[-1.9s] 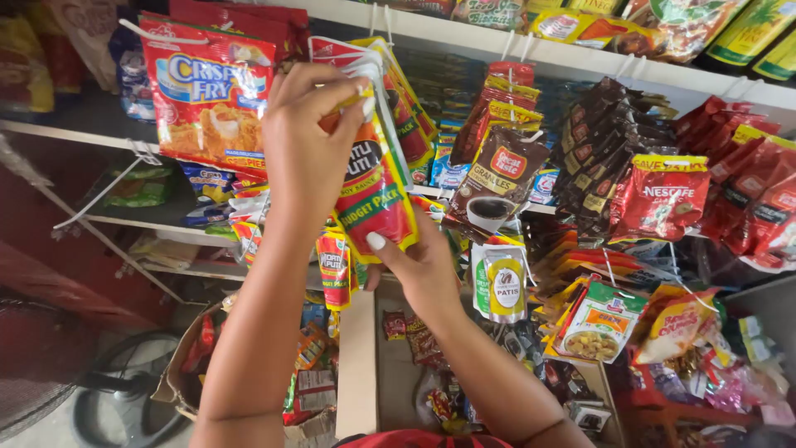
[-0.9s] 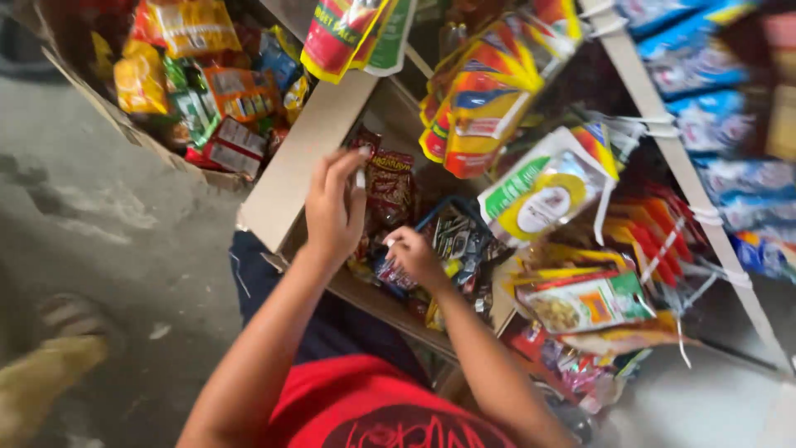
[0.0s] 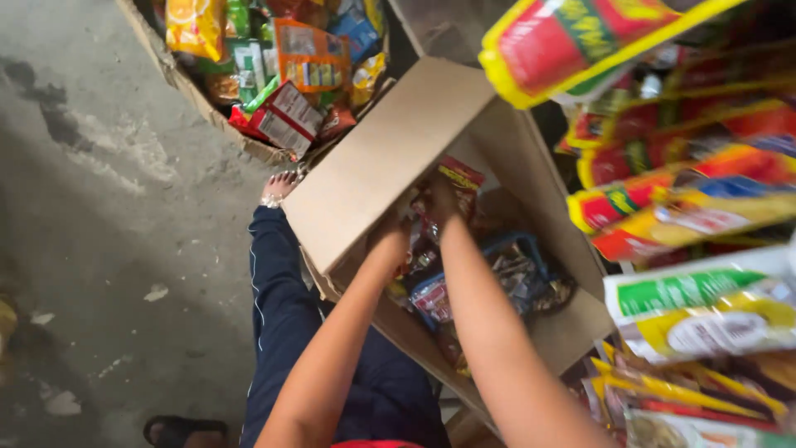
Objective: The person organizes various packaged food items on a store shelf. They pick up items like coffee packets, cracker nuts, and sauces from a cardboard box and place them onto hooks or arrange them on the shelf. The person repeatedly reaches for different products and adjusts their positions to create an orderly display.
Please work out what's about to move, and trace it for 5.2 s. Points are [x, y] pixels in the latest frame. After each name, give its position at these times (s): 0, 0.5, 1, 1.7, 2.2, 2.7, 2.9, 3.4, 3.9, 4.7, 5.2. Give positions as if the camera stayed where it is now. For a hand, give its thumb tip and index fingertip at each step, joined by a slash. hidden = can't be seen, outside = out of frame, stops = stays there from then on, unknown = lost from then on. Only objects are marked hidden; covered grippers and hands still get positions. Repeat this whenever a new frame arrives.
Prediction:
red Nescafe coffee packet: [420, 221] [577, 443] hidden hidden hidden hidden hidden hidden hidden hidden hidden
red Nagaraya cracker nuts bag: [458, 187] [458, 187] [458, 187] [458, 187] [458, 187] [458, 187] [458, 187] [458, 187] [458, 187] [453, 171] [451, 181]
left hand: [410, 219]/[399, 197] [475, 398]/[518, 398] unknown
right hand: [429, 170]/[420, 172] [639, 396]/[570, 322] outside unknown

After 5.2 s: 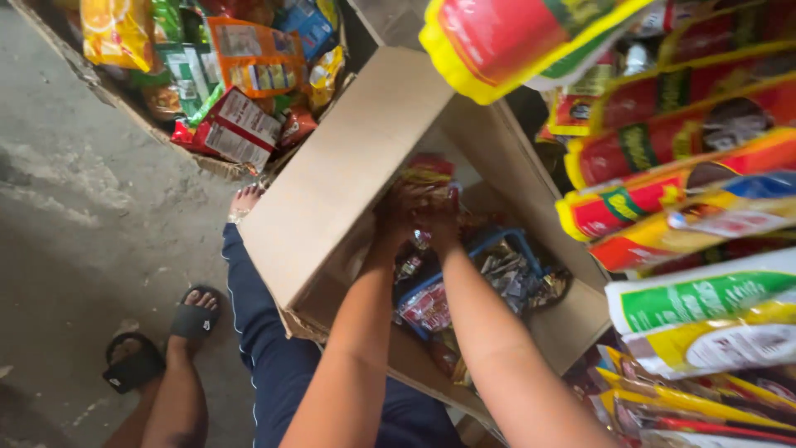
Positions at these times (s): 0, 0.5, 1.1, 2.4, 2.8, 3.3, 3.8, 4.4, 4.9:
red Nagaraya cracker nuts bag: [425, 187] [420, 288] hidden hidden hidden hidden hidden hidden hidden
left hand: [417, 206]/[421, 186] [411, 272]/[402, 257] unknown
right hand: [421, 207]/[426, 190] [423, 309]/[438, 284] outside unknown

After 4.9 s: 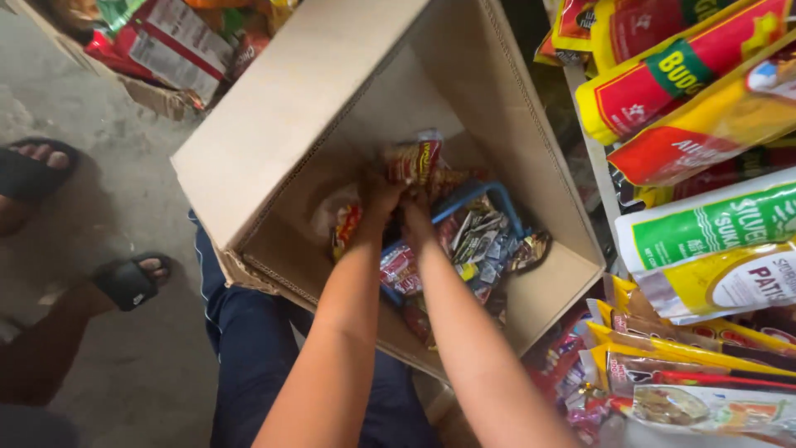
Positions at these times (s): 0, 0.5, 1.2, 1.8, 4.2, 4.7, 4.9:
red Nagaraya cracker nuts bag: [412, 162] [394, 179] outside hidden hidden hidden hidden
left hand: [405, 183]/[384, 170] [373, 200]/[353, 177] unknown
right hand: [400, 198]/[402, 195] [447, 218]/[447, 210] outside unknown

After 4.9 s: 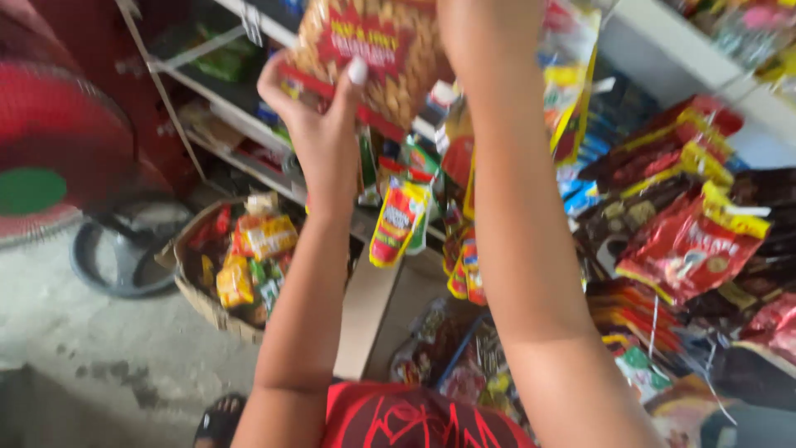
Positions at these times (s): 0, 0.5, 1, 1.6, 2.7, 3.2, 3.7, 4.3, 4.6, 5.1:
brown Great Taste coffee packet: hidden hidden hidden [402, 346] [399, 303] [467, 344] outside outside outside outside
left hand: [355, 70]/[295, 58] [339, 224]/[338, 218] [376, 326]/[375, 321] [393, 349]/[384, 343] [390, 294]/[377, 293] [463, 357]/[451, 345] outside outside outside outside

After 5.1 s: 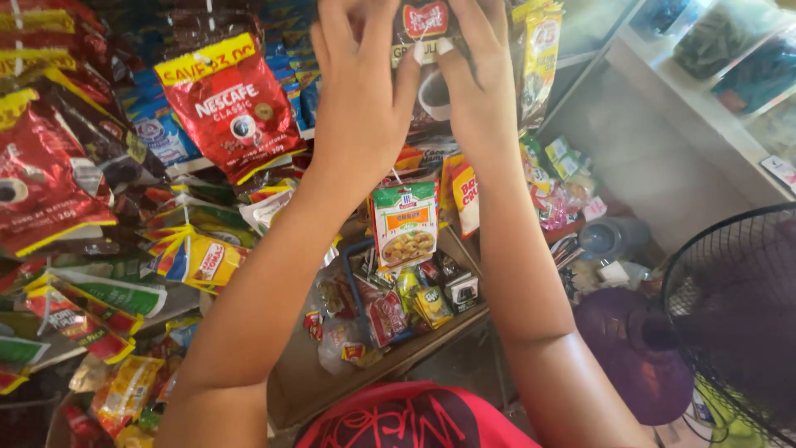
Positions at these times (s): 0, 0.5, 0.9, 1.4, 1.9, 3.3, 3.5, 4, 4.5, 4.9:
brown Great Taste coffee packet: [427, 60] hidden hidden hidden hidden hidden [427, 179] [427, 179] hidden hidden
red Nagaraya cracker nuts bag: hidden hidden hidden hidden [346, 302] [349, 363] [319, 399] outside outside outside
left hand: [405, 60]/outside [387, 236]/[398, 212] [323, 318]/[318, 297] [323, 344]/[324, 329] [339, 306]/[335, 294] [310, 389]/[311, 374] [289, 399]/[283, 381] outside unknown
right hand: [445, 47]/[446, 1] [510, 174]/[532, 149] [385, 307]/[375, 289] [368, 316]/[361, 299] [339, 312]/[338, 291] [355, 340]/[350, 334] [325, 368]/[325, 359] outside unknown

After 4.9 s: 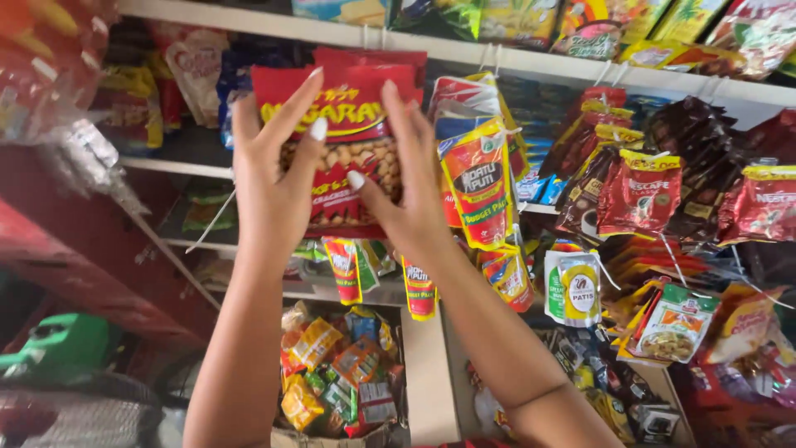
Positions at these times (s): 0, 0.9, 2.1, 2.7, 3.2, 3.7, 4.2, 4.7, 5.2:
red Nagaraya cracker nuts bag: hidden hidden hidden hidden [509, 360] [513, 367] [486, 365] [512, 373] [542, 387]
clear packet of greenish snacks: hidden hidden hidden [525, 331] [525, 331] [525, 331] [491, 338] [482, 349] hidden
left hand: [317, 134]/[311, 78] [314, 132]/[306, 79] [511, 381]/[528, 364] [495, 376]/[501, 363] [498, 381]/[497, 370] [497, 378]/[496, 361] [487, 358]/[484, 357] [490, 371]/[489, 383] [526, 365]/[522, 354]
right hand: [354, 179]/[391, 90] [347, 170]/[375, 81] [516, 398]/[515, 372] [527, 387]/[532, 376] [516, 370]/[514, 363] [521, 370]/[511, 367] [485, 391]/[484, 383] [521, 390]/[517, 386] [560, 391]/[545, 376]

